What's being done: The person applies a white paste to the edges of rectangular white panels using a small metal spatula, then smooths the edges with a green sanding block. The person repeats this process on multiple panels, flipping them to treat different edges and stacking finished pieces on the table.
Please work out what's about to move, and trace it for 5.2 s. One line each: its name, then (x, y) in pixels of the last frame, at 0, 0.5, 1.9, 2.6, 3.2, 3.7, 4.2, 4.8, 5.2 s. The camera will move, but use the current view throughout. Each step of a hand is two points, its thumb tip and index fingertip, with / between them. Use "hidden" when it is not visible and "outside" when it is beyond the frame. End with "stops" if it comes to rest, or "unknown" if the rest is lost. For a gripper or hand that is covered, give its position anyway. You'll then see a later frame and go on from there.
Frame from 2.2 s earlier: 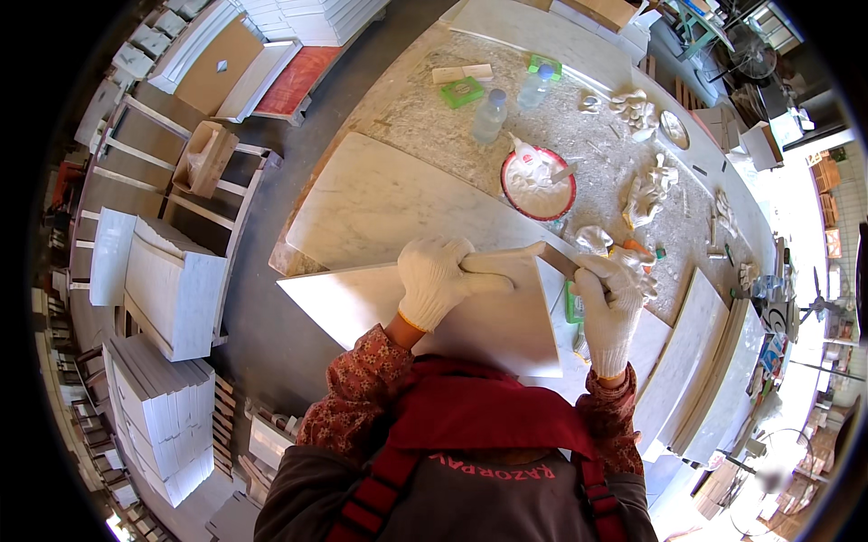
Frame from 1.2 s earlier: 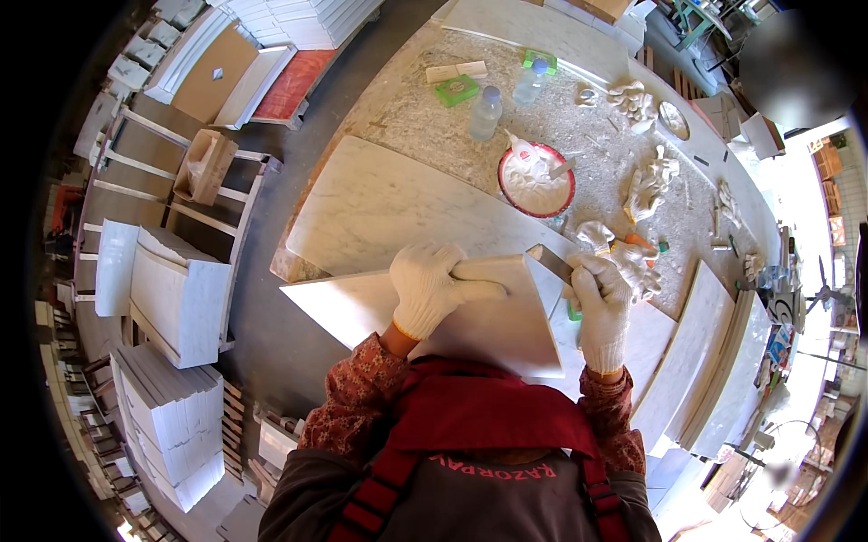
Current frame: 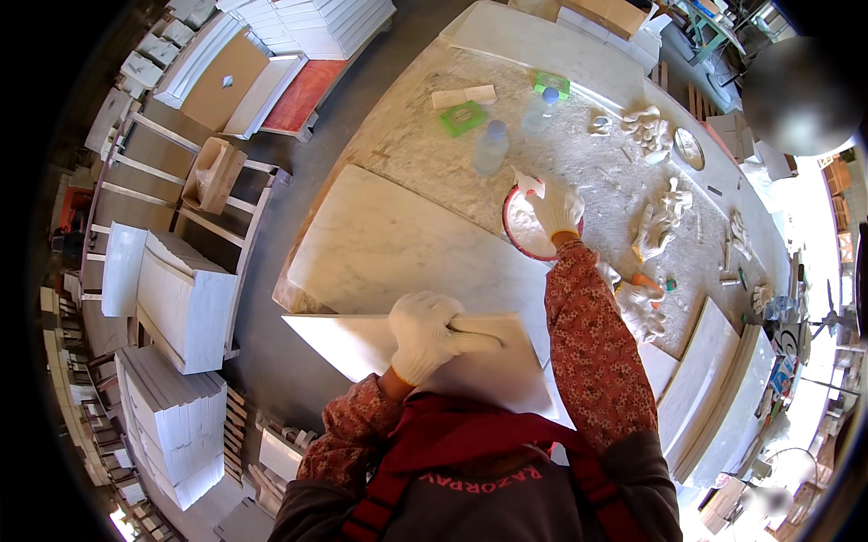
white rectangular marble panel: (427, 355) (430, 359) (414, 374) (413, 373) (413, 373) (414, 373) (417, 367) (408, 366) (402, 343)
small white glue bottle with red label: (532, 188) (568, 252) (554, 377) (557, 374) (560, 368) (563, 364) (571, 250) (541, 211) (533, 207)
left hand: (495, 341)/(449, 327) (491, 342)/(453, 323) (495, 362)/(447, 342) (498, 361)/(447, 342) (497, 362)/(451, 338) (497, 359)/(451, 336) (495, 354)/(446, 338) (501, 325)/(459, 311) (498, 307)/(465, 294)
right hand: (531, 194)/(541, 181) (582, 257)/(579, 234) (584, 355)/(584, 334) (584, 354)/(584, 332) (587, 349)/(586, 327) (591, 345)/(587, 324) (577, 249)/(569, 243) (538, 216)/(550, 200) (535, 344)/(540, 336)

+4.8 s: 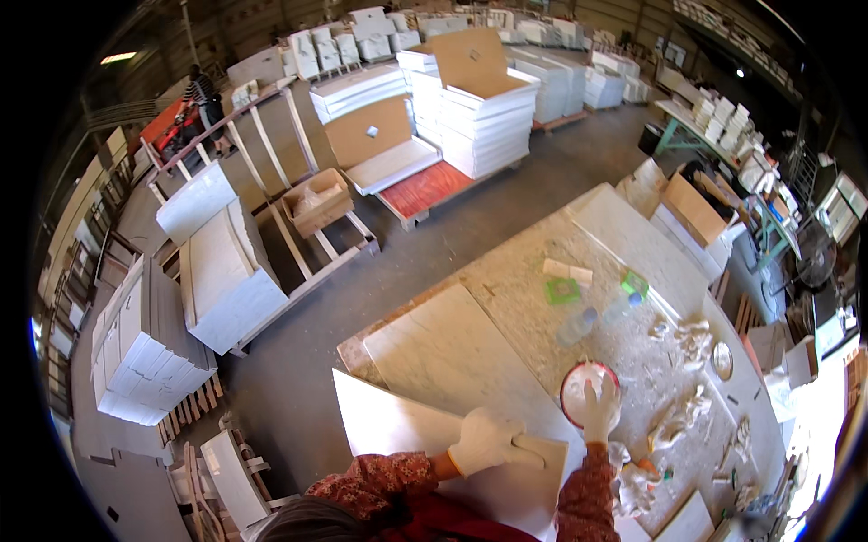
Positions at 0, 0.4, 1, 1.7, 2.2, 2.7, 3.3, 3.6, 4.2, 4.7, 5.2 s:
white rectangular marble panel: (448, 463) (446, 444) (440, 449) (376, 440) (412, 448) (433, 451) (429, 454) stops
small metal spatula: (595, 418) (595, 418) (595, 418) hidden hidden (595, 410) (590, 410) (584, 409) (626, 431) (606, 455) (602, 458)
left hand: (539, 460)/(510, 439) (539, 447)/(516, 428) (445, 419)/(429, 409) (371, 431)/(343, 424) (378, 444)/(357, 439) (396, 447)/(368, 439) (385, 453)/(367, 445) (382, 454)/(366, 446) (389, 456)/(368, 449) (400, 456)/(372, 448) unknown
right hand: (589, 389)/(602, 379) (550, 486)/(553, 482) (555, 474)/(554, 482) (532, 419)/(529, 409) (577, 424)/(576, 413) (600, 413)/(602, 409) (603, 416)/(602, 413) (597, 413)/(596, 411) (643, 440)/(636, 428) (629, 466)/(627, 455) (628, 468)/(626, 456)

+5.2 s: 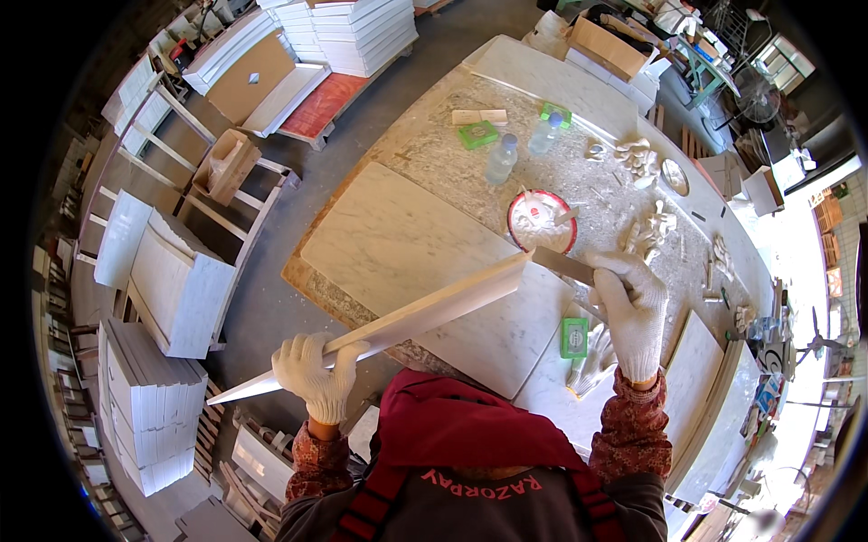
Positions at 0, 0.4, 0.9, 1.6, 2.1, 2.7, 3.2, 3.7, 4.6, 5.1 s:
white rectangular marble panel: (381, 332) (381, 331) (381, 333) (385, 333) (365, 345) (366, 347) (364, 342) (381, 335) stops
small metal spatula: (564, 266) (559, 266) (558, 259) (560, 239) hidden hidden (552, 252) stops
small white glue bottle with red label: (533, 210) (533, 210) (533, 210) (533, 210) (533, 210) (553, 204) (610, 252) (585, 274) (576, 271) (606, 235)
right hand: (599, 271)/(590, 258) (596, 274)/(588, 260) (596, 269)/(587, 255) (578, 244)/(575, 238) (546, 226)/(554, 216) (543, 206)/(552, 203) (609, 248)/(600, 227) (603, 267)/(591, 247) (590, 264)/(585, 243) (600, 235)/(591, 216)

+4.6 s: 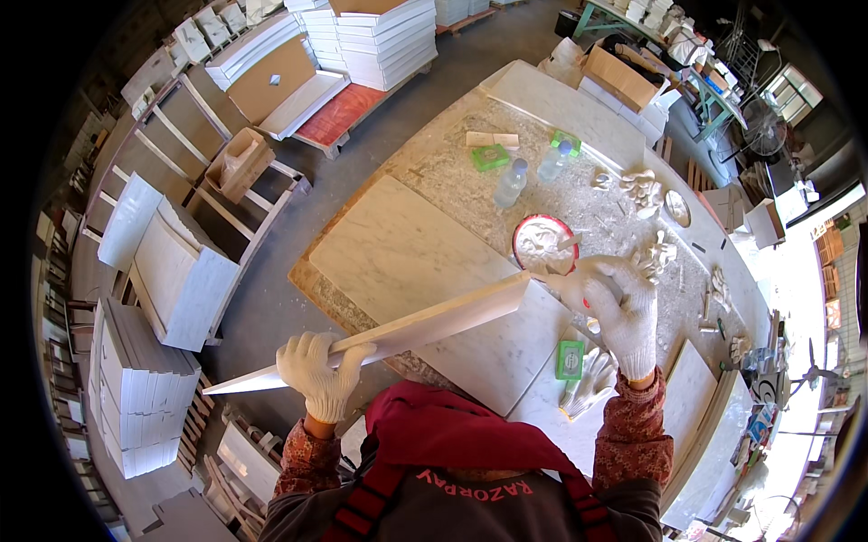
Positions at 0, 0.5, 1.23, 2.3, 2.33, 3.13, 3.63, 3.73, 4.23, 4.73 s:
white rectangular marble panel: (387, 340) (387, 338) (370, 351) (407, 332) (405, 330) (397, 335) (417, 354) (417, 351) (417, 352) (411, 347)
small metal spatula: (554, 275) (554, 275) (554, 275) (554, 275) (554, 275) (554, 275) (555, 275) (556, 276) (537, 259) (531, 238)
small white glue bottle with red label: (575, 290) (605, 258) (544, 245) (545, 236) stops
left hand: (370, 344)/(336, 344) (370, 345)/(336, 346) (383, 341)/(344, 351) (350, 299)/(346, 309) (350, 297)/(346, 308) (376, 286)/(377, 285) (361, 299)/(364, 287) (358, 299)/(366, 285) (361, 303)/(363, 291) (367, 305)/(368, 296)
right hand: (589, 284)/(585, 265) (600, 259)/(593, 240) (542, 236)/(549, 228) (512, 334)/(531, 350) (510, 336)/(528, 351) (478, 351)/(486, 357) (561, 274)/(564, 275) (560, 275)/(564, 277) (548, 259)/(548, 260) (547, 246)/(541, 244)

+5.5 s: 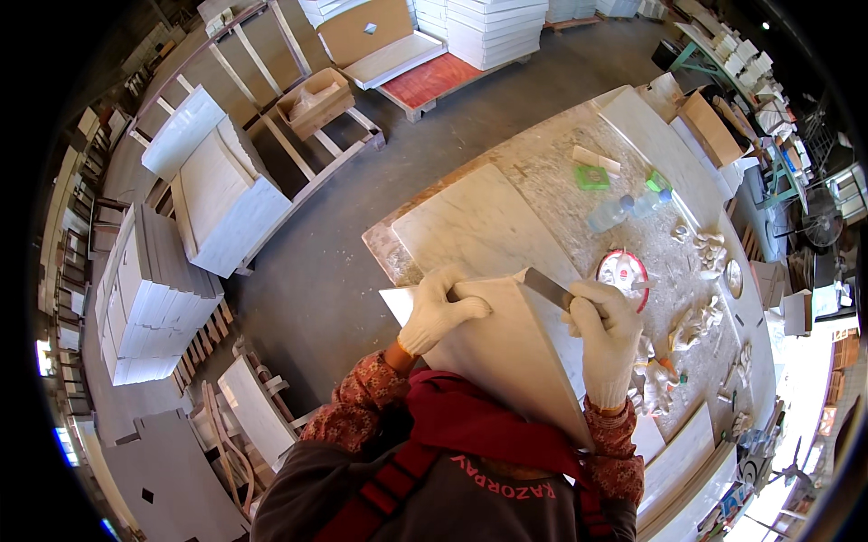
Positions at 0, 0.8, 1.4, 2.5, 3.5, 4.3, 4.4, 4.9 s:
small metal spatula: (548, 289) (542, 284) (620, 307) hidden hidden hidden hidden hidden
small white glue bottle with red label: (623, 272) (623, 272) (623, 272) (606, 280) (586, 286) (595, 286) (590, 287) (588, 284)
left hand: (485, 308)/(473, 294) (483, 309)/(472, 298) (455, 308)/(462, 294) (492, 302)/(479, 293) stops
right hand: (576, 303)/(572, 287) (568, 295)/(563, 281) (625, 309)/(625, 306) (620, 275)/(617, 254) (601, 274)/(597, 256) stops

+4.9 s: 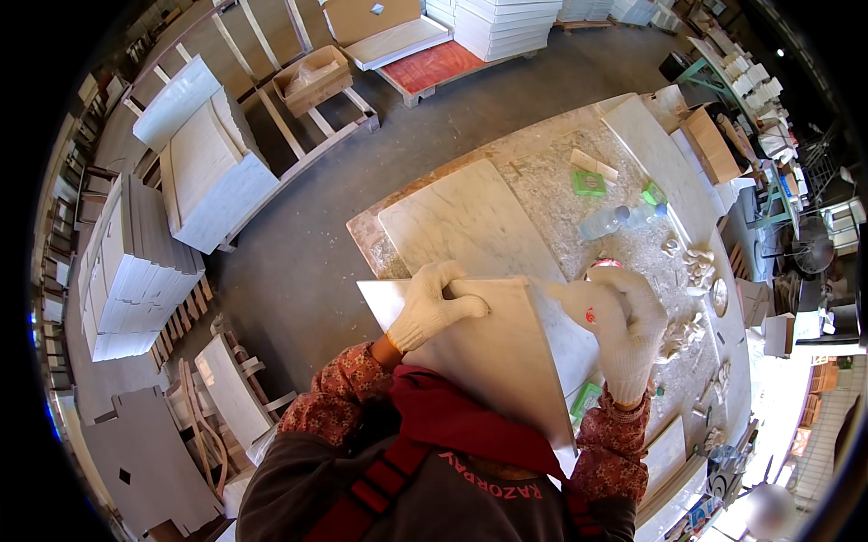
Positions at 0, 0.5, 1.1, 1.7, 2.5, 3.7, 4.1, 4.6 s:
white rectangular marble panel: (477, 352) (477, 350) (481, 346) (479, 326) (464, 305) (476, 237) (453, 244) (428, 245)
small white glue bottle with red label: (579, 302) (616, 258) (604, 279) stops
left hand: (482, 308)/(452, 299) (484, 307)/(460, 299) (500, 291)/(479, 283) (433, 229)/(423, 239) (335, 281)/(332, 285) (462, 137)/(451, 139) (383, 247)/(367, 222) (345, 337)/(321, 329)
right hand: (599, 292)/(596, 276) (617, 263)/(610, 260) (587, 290)/(592, 271) (558, 320)/(561, 308) (576, 309)/(578, 315) (507, 349)/(503, 349) (432, 369)/(422, 364) (508, 327)/(517, 317)

